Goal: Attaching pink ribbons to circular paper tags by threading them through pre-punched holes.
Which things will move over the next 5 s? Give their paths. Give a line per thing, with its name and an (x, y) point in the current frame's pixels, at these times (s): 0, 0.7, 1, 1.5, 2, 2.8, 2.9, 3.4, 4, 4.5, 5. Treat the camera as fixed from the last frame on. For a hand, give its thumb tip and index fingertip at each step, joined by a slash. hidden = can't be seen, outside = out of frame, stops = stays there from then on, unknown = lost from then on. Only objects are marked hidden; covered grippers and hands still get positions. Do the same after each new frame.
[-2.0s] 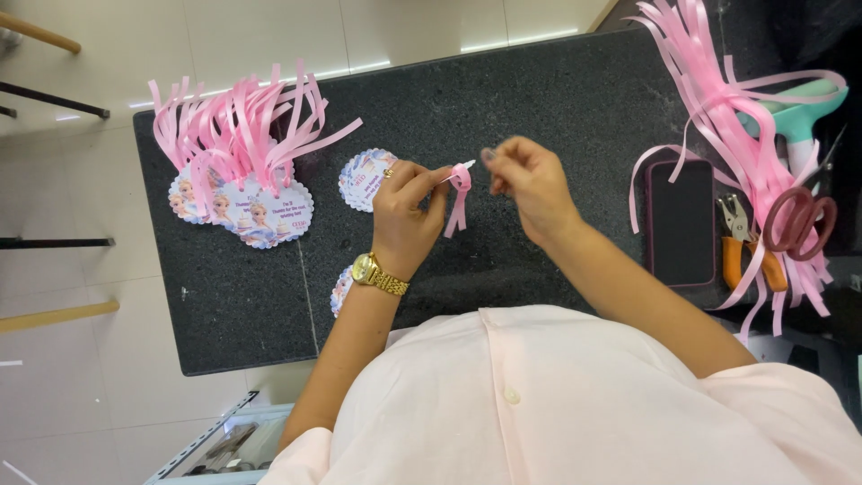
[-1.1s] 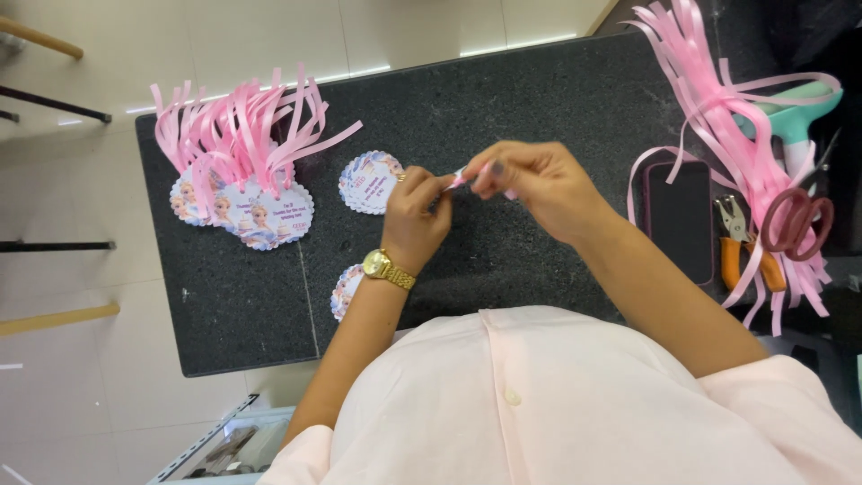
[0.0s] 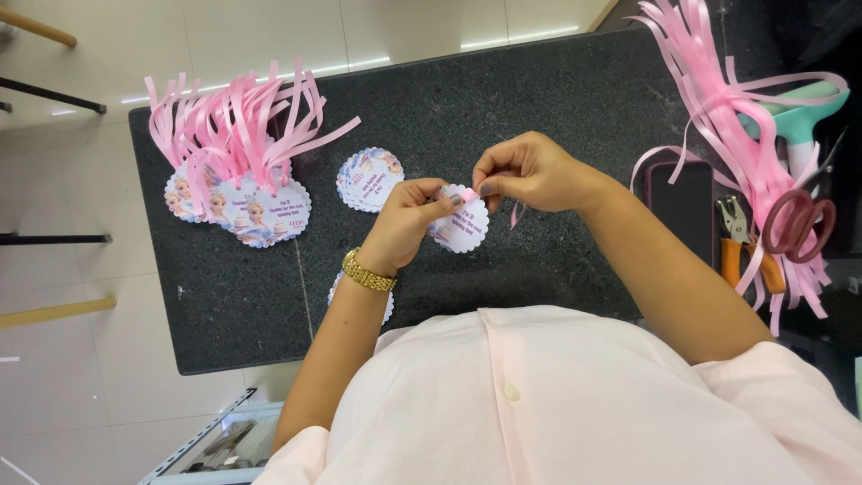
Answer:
round scalloped paper tag: (458, 220) (442, 184) (446, 179) (444, 179) (452, 186) (461, 222) (461, 223) (447, 200) (453, 193) (450, 188) (441, 188)
pink ribbon: (480, 195) (489, 217) (467, 215) (497, 238) (487, 161) (488, 186) (489, 186) (488, 166) (494, 212) (483, 197) (492, 192)
left hand: (457, 205)/(462, 202) (456, 192)/(457, 200) (450, 189)/(456, 192) (432, 181)/(448, 178) (439, 188)/(458, 186) (468, 209)/(470, 200) (468, 205)/(471, 199) (461, 189)/(456, 194) (466, 200)/(465, 197) (448, 187)/(449, 199) (433, 188)/(434, 202)
right hand: (477, 192)/(475, 194) (473, 192)/(478, 195) (464, 184)/(463, 193) (469, 186)/(466, 196) (497, 146)/(495, 159) (475, 197)/(471, 189) (473, 197)/(472, 195) (479, 175)/(473, 179) (470, 184)/(480, 195) (475, 185)/(470, 160) (507, 181)/(497, 186)

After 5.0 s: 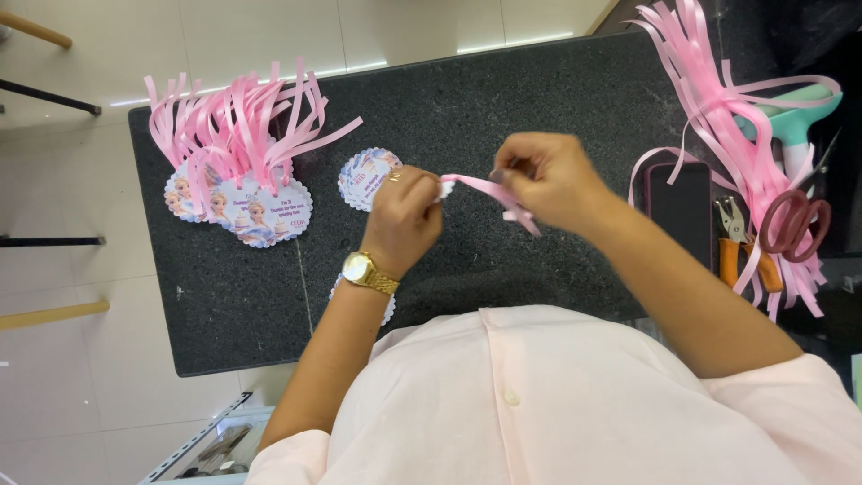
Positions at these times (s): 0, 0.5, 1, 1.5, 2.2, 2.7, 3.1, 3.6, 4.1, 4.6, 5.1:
round scalloped paper tag: (442, 187) (431, 192) (442, 210) (458, 216) (458, 225) (409, 232) (261, 211) stops
pink ribbon: (492, 191) (472, 175) (496, 155) (494, 143) (487, 135) (435, 146) (266, 151) hidden hidden hidden hidden
pink ribbon: hidden hidden hidden hidden hidden hidden (739, 95) (665, 80) (526, 60) (517, 113) (494, 73)
left hand: (433, 189)/(434, 202) (426, 190)/(430, 197) (450, 194)/(440, 196) (469, 201)/(454, 200) (467, 207)/(468, 189) (407, 225)/(433, 191) (251, 209)/(253, 160) (440, 155)/(426, 126) (493, 83)/(496, 126) (460, 115)/(460, 135) (473, 81)/(480, 111)
right hand: (506, 181)/(497, 186) (482, 187)/(476, 175) (485, 163)/(484, 158) (491, 133)/(494, 139) (498, 101)/(500, 110) (489, 119)/(481, 115) (758, 110)/(731, 81) (689, 73)/(678, 60) (558, 51)/(530, 28) (539, 105)/(533, 131) (503, 54)/(487, 81)

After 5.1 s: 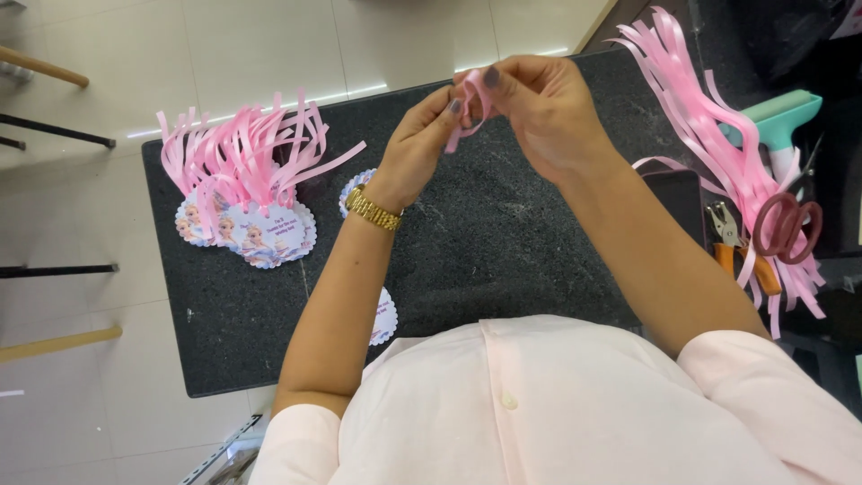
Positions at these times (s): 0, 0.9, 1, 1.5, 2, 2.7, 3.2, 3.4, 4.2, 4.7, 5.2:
pink ribbon: (478, 94) (485, 103) (484, 134) (475, 197) (470, 185) (466, 186) (466, 187) (467, 185) (443, 196) (462, 230) (470, 211)
round scalloped paper tag: (360, 193) (360, 193) (360, 193) (360, 193) (360, 193) (360, 193) (367, 189) (366, 185) (416, 157) (402, 156) (420, 160)
left hand: (459, 102)/(468, 129) (467, 112)/(479, 106) (462, 122)/(462, 100) (469, 217)/(461, 196) (439, 219)/(442, 209) (391, 214)/(388, 205) (397, 204)/(379, 181) (375, 194)/(376, 192) (428, 200)/(428, 185) (433, 196)/(433, 187) (431, 184)/(430, 178)
right hand: (483, 77)/(471, 102) (477, 81)/(476, 84) (471, 105)/(475, 107) (459, 209)/(468, 188) (456, 222)/(455, 214) (463, 223)/(461, 215) (462, 224)/(462, 217) (461, 221)/(461, 215) (438, 193)/(440, 191) (442, 199)/(437, 194) (462, 171)/(457, 194)

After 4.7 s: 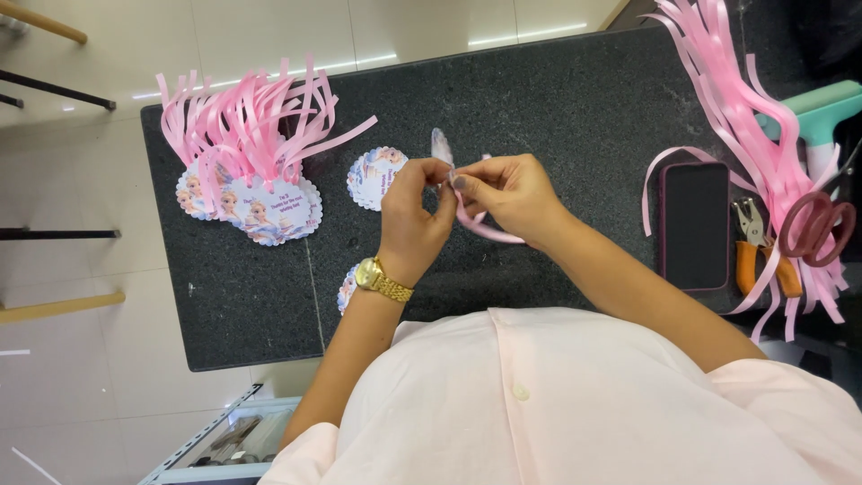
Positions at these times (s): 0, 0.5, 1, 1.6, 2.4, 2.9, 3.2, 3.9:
pink ribbon: (474, 218) (484, 199) (469, 177) (467, 179) (459, 179) (508, 242) (512, 247) (526, 239)
round scalloped paper tag: (442, 159) (463, 164) (463, 154) (460, 152) (455, 161) (449, 194) (451, 184) (455, 204)
left hand: (445, 180)/(447, 171) (445, 169)/(444, 162) (463, 173)/(440, 168) (460, 171)/(441, 168) (462, 178)/(457, 162) (446, 199)/(451, 197) (450, 196)/(454, 184) (476, 209)/(476, 212)
right hand: (455, 184)/(450, 179) (478, 155)/(471, 179) (478, 158)/(471, 184) (478, 161)/(470, 186) (474, 168)/(470, 186) (468, 197)/(459, 191) (470, 193)/(467, 200) (474, 205)/(472, 213)

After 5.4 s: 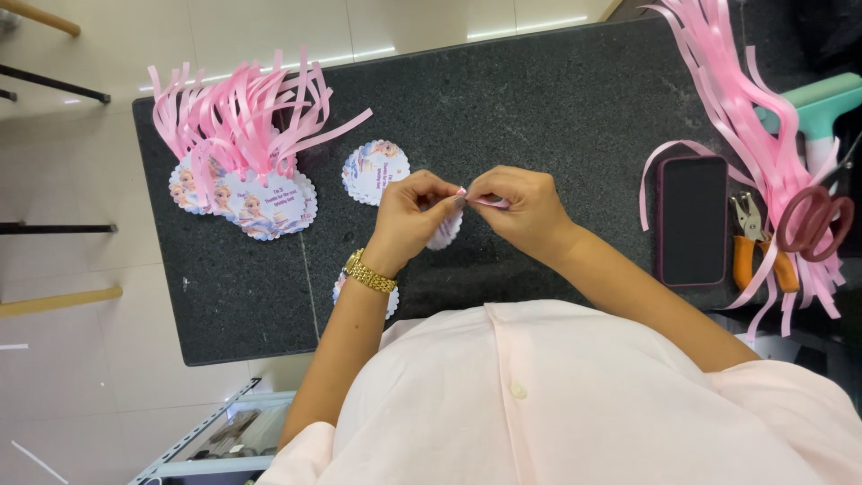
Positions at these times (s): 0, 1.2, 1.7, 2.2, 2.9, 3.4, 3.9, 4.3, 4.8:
pink ribbon: (485, 202) (463, 192) (469, 190) (484, 193) (486, 191) (480, 180) (482, 193) (485, 182) (484, 181)
round scalloped paper tag: (443, 222) (452, 212) (463, 224) (474, 226) (472, 240) (460, 206) (472, 231) (482, 223) (449, 194)
left hand: (466, 201)/(463, 192) (457, 178)/(464, 176) (462, 187)/(466, 177) (461, 192)/(469, 177) (481, 211)/(478, 178) (469, 200)/(466, 160) (476, 196)/(464, 177) (483, 212)/(470, 170) (447, 189)/(439, 185)
right hand: (470, 195)/(465, 202) (475, 192)/(471, 205) (483, 187)/(476, 196) (486, 185)/(480, 188) (470, 204)/(473, 189) (473, 195)/(485, 196) (488, 181)/(478, 168) (486, 177)/(482, 186) (522, 174)/(529, 214)

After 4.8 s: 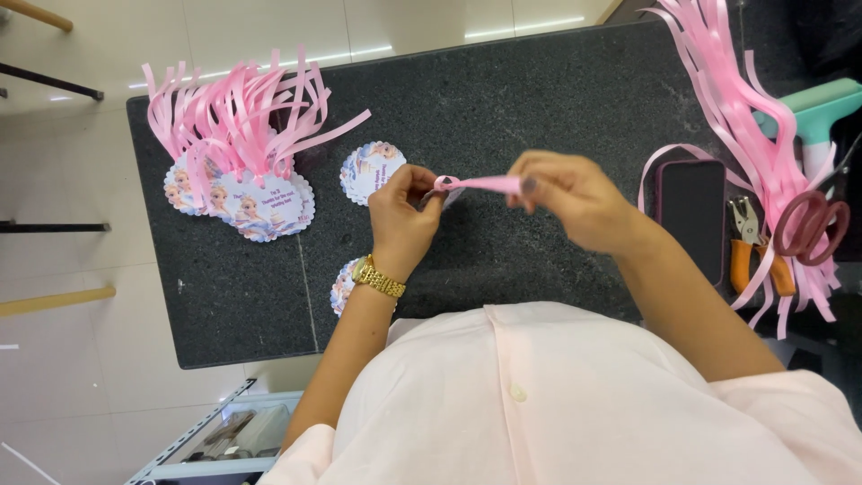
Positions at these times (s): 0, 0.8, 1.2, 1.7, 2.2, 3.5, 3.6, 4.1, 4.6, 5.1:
pink ribbon: (482, 183) (488, 194) (489, 203) (470, 181) (497, 200) (494, 193) (491, 195) (480, 170) (499, 158) (506, 173)
round scalloped paper tag: (447, 195) (456, 183) (462, 185) (449, 185) (442, 177) (462, 175) (460, 176) (440, 173) (459, 199) (459, 206)
left hand: (445, 190)/(437, 186) (472, 193)/(474, 191) (468, 191)/(473, 194) (451, 178)/(462, 175) (440, 176)/(453, 174) (455, 179)/(467, 182) (455, 179)/(465, 179) (438, 171)/(446, 171) (464, 191)/(462, 190) (461, 182)/(464, 185)
right hand: (521, 177)/(527, 217) (484, 195)/(479, 190) (486, 196)/(491, 205) (502, 165)/(485, 171) (492, 192)/(492, 208) (483, 173)/(484, 184) (479, 179)/(480, 189) (506, 169)/(505, 167) (511, 131)/(496, 121) (471, 179)/(474, 171)

